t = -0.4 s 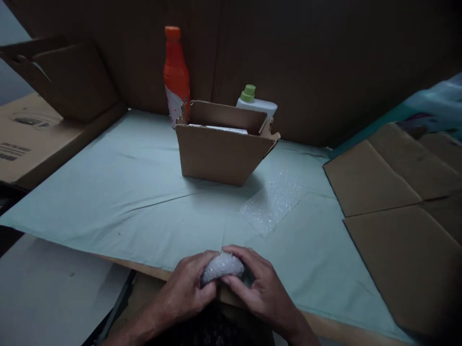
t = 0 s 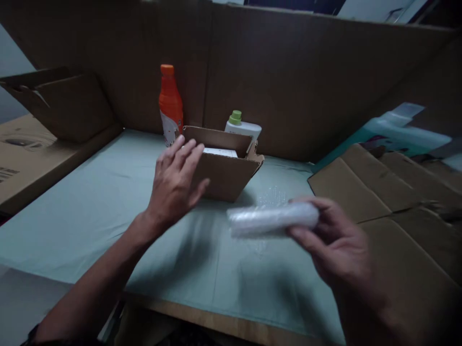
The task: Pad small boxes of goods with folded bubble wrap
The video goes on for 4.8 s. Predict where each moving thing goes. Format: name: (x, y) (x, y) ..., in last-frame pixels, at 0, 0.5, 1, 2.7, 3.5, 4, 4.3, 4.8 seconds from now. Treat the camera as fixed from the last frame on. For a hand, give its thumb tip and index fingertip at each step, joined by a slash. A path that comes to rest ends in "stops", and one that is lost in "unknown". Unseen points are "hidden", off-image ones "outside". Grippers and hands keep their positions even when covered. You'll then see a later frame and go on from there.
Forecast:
folded bubble wrap piece: (273, 219) (266, 150) (242, 158) (381, 218) hidden hidden hidden hidden
small cardboard box with white goods: (220, 168) (218, 169) (218, 169) (331, 195) (327, 186) stops
flat bubble wrap sheet: (266, 204) (266, 204) (266, 204) (266, 204) (269, 213) (191, 214) (210, 183) (209, 164)
left hand: (204, 182)/(205, 157) (195, 174)/(202, 165) (197, 166)/(203, 157) (293, 178)/(298, 159) (246, 226)/(248, 228) (167, 214)/(177, 210) (184, 165)/(190, 165) (102, 101)/(80, 77)
right hand: (283, 222)/(287, 204) (269, 145)/(272, 142) (244, 157)/(243, 159) (328, 239)/(362, 224) (310, 240)/(315, 223) (258, 233)/(253, 218) (229, 201)/(227, 192) (232, 208)/(232, 197)

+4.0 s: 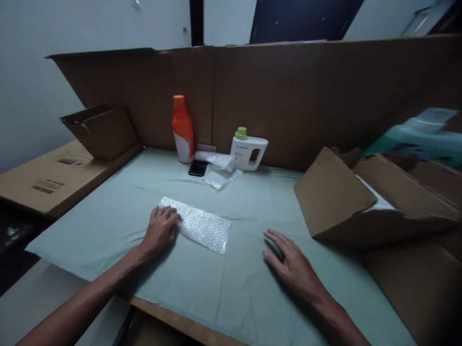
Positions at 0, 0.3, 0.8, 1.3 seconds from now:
flat bubble wrap sheet: (197, 225) (218, 195) (216, 177) (216, 177)
left hand: (175, 224)/(184, 221) (191, 178)/(198, 178) (128, 127)/(115, 111) (91, 140)/(87, 141)
right hand: (265, 248)/(261, 233) (234, 214)/(233, 205) (238, 221)/(239, 210) (237, 217)/(238, 210)

